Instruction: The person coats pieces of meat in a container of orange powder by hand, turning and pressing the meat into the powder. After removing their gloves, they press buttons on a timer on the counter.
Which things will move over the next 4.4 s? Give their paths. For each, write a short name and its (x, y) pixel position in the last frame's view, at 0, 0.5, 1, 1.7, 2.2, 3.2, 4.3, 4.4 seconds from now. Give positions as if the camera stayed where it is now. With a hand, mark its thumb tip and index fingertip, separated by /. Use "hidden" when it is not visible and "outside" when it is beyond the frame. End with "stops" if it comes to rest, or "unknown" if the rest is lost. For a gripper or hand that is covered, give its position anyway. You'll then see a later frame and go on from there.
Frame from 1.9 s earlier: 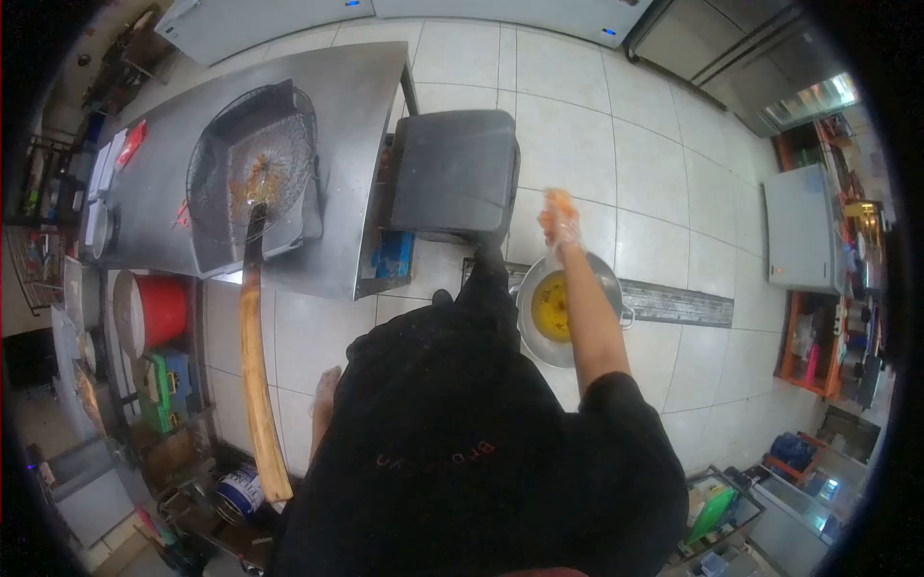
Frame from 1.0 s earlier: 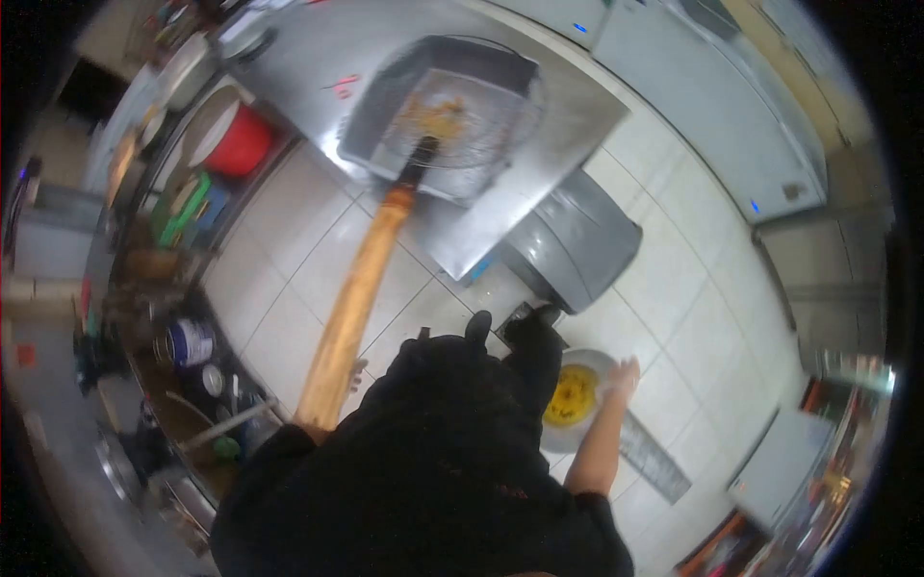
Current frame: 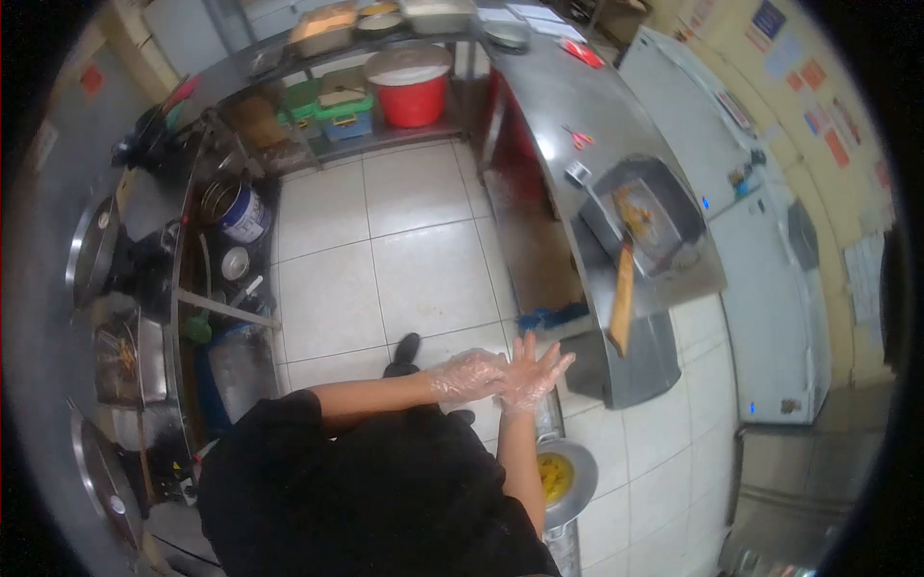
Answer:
left hand: (502, 385)/(507, 374) (297, 221)/(300, 221) (288, 150)/(290, 155) (307, 63)/(309, 65) (313, 11)/(310, 10) (337, 38)/(335, 48) stops
right hand: (575, 355)/(554, 338) (344, 183)/(353, 198) (315, 122)/(306, 145) (348, 22)/(347, 26) outside (341, 23)/(349, 27) (332, 22)/(336, 26) (335, 29)/(341, 34)

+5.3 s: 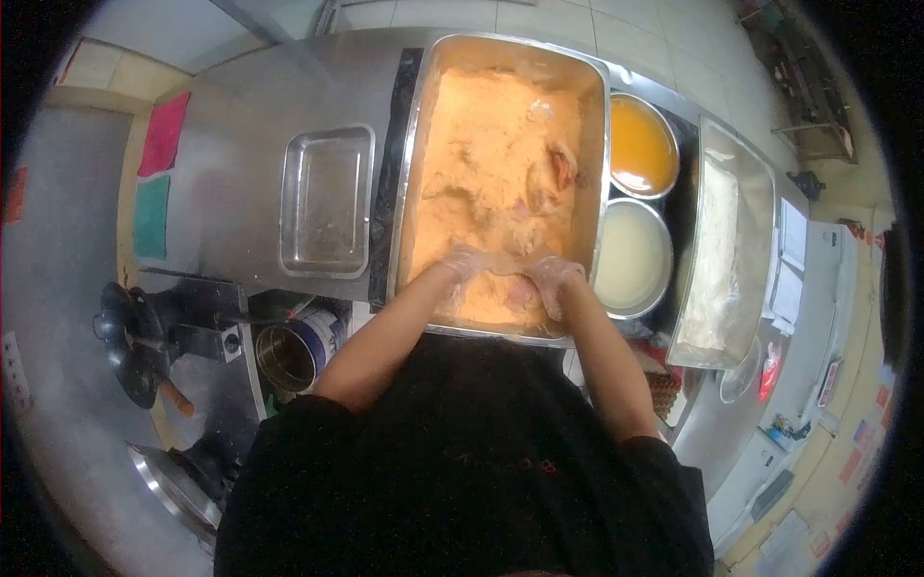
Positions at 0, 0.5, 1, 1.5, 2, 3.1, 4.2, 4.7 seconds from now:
bunch of meat pieces: (517, 245) (513, 223) (506, 224) (497, 221) (493, 243) (497, 253) (496, 232) (497, 220)
left hand: (501, 253)/(480, 248) (463, 213)/(468, 232) (478, 220)/(507, 241) (514, 111)/(487, 109) (517, 183)/(480, 189) (491, 261)/(466, 250) (474, 253)/(478, 261) (500, 166)/(449, 150)
right hand: (514, 290)/(508, 248) (519, 234)/(540, 252) (508, 266)/(510, 268) (538, 158)/(557, 149) (528, 201)/(511, 181) (508, 262)/(523, 254) (507, 281)/(512, 276) (519, 190)/(539, 177)

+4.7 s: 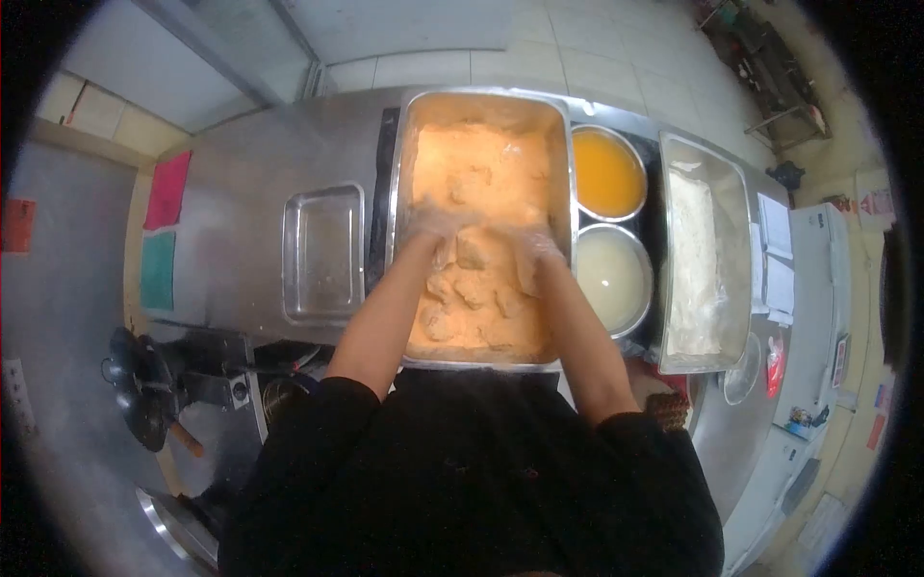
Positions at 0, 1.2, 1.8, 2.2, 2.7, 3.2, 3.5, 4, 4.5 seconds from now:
bunch of meat pieces: (479, 260) (484, 277) (483, 257) (484, 258) (488, 253) (484, 230) (484, 238) (484, 257) (483, 259)
left hand: (477, 210)/(431, 200) (492, 261)/(474, 256) (451, 251)/(432, 259) (466, 273)/(446, 279) (445, 305)/(428, 300) (485, 199)/(464, 189) (462, 216)/(450, 219) (458, 219)/(446, 229) (459, 232)/(440, 246)
right hand: (497, 230)/(516, 216) (485, 264)/(499, 259) (499, 289)/(518, 270) (505, 303)/(518, 290) (510, 321)/(512, 306) (499, 220)/(499, 199) (495, 217)/(510, 208) (492, 231)/(500, 235) (499, 271)/(518, 269)

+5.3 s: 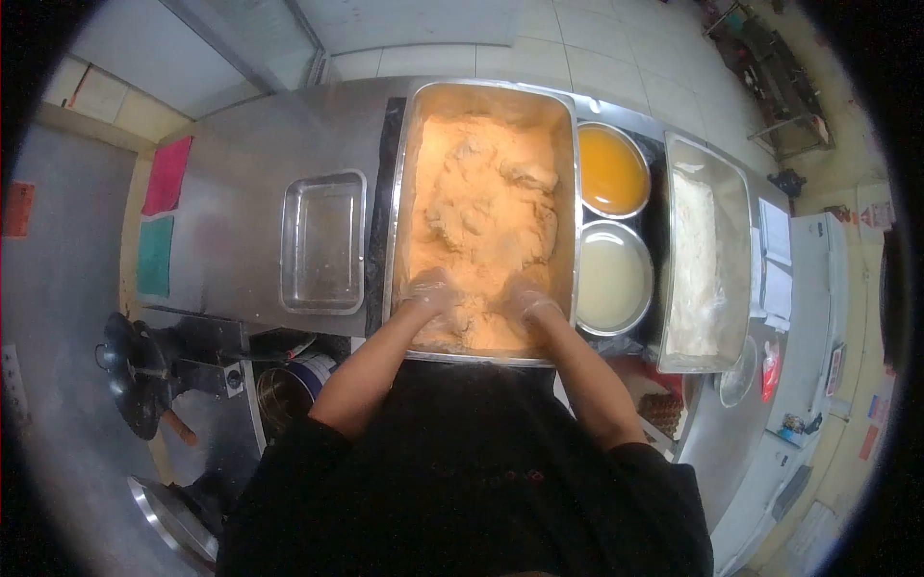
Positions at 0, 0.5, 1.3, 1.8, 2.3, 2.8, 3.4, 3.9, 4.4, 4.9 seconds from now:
bunch of meat pieces: (484, 252) (485, 219) (518, 157) (465, 198) (512, 228) (516, 227) (527, 214) (535, 207) (521, 217) (482, 240)
left hand: (459, 293)/(446, 283) (473, 128)/(461, 116) (470, 244)/(466, 241) (457, 185)/(452, 189) (485, 230)/(460, 221) (443, 240)/(435, 237) (473, 255)/(470, 248) (480, 254)/(476, 249) (451, 271)/(452, 254) (473, 229)/(469, 214)
right hand: (496, 299)/(503, 295) (525, 171)/(525, 154) (497, 137)/(508, 124) (448, 175)/(439, 161) (506, 227)/(502, 218) (509, 224)/(518, 230) (526, 214)/(524, 209) (538, 215)/(532, 198) (513, 201)/(527, 205) (487, 239)/(493, 224)

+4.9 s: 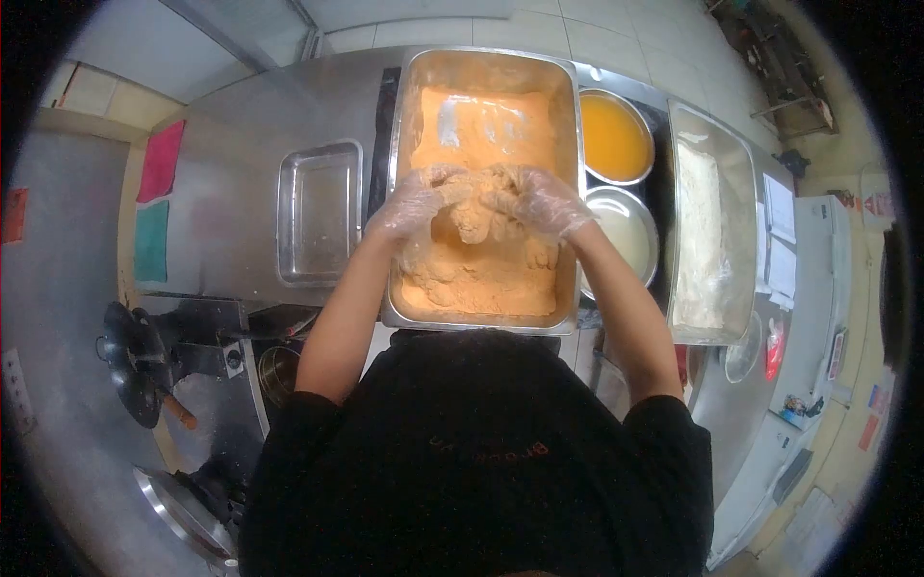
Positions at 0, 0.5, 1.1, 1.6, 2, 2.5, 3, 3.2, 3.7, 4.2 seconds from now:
bunch of meat pieces: (482, 202) (515, 205) (511, 196) (540, 186) (553, 198) (553, 203) (551, 205) (551, 208) (549, 215) (550, 219)
handful of coated meat: hidden hidden hidden (500, 273) (464, 266) (433, 235) (459, 203) (461, 199) (468, 266) (457, 256)
left hand: (473, 190)/(469, 177) (480, 228)/(482, 185) (518, 180)/(510, 171) (511, 259)/(518, 245) (503, 267)/(498, 253) (454, 210)/(445, 204) (484, 175)/(467, 178) (488, 173)/(471, 169) (496, 262)/(509, 250) (486, 252)/(481, 240)
right hand: (488, 201)/(494, 186) (516, 168)/(512, 176) (503, 184)/(505, 170) (536, 165)/(544, 167) (554, 176)/(559, 182) (555, 184)/(559, 183) (555, 187)/(561, 187) (551, 187)/(560, 191) (550, 192)/(557, 195) (555, 202)/(558, 201)

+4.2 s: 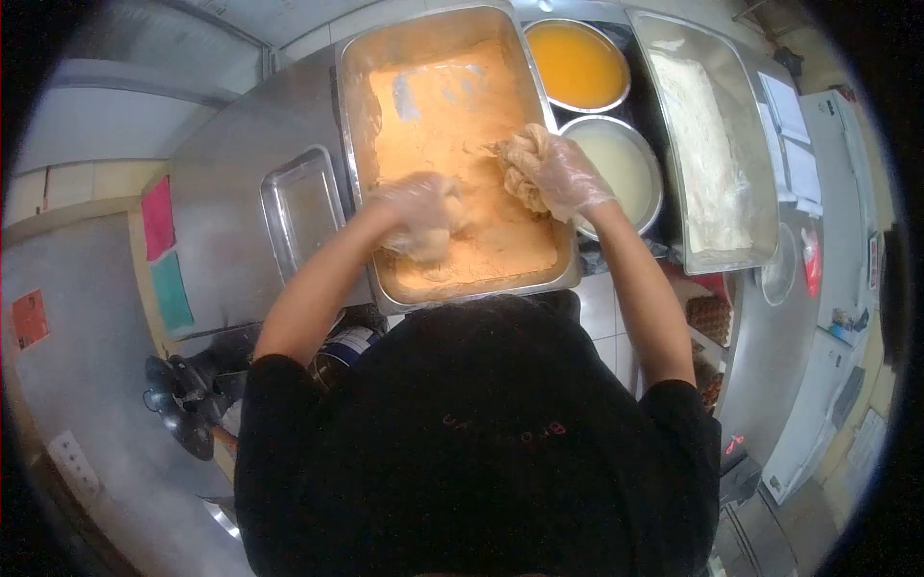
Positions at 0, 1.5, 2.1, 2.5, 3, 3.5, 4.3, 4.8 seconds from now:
bunch of meat pieces: (524, 166) (492, 160) (421, 79) stops
handful of coated meat: (430, 231) (411, 189) hidden hidden hidden hidden hidden hidden
powder-coated meat piece: hidden hidden (520, 193) (521, 189) (526, 181) (519, 195) (492, 186) (508, 200)
left hand: (458, 220)/(453, 208) (418, 158)/(416, 167) (398, 109)/(391, 103) (408, 185)/(409, 180) (409, 172)/(411, 157) (421, 182)/(416, 170) (418, 174)/(418, 164) (415, 175)/(417, 164)
right hand: (517, 147)/(523, 145) (475, 150)/(489, 143) (460, 112)/(464, 99) (530, 195)/(530, 188) (516, 157)/(522, 156) (516, 197)/(518, 173) (493, 193)/(497, 190) (519, 173)/(523, 170)

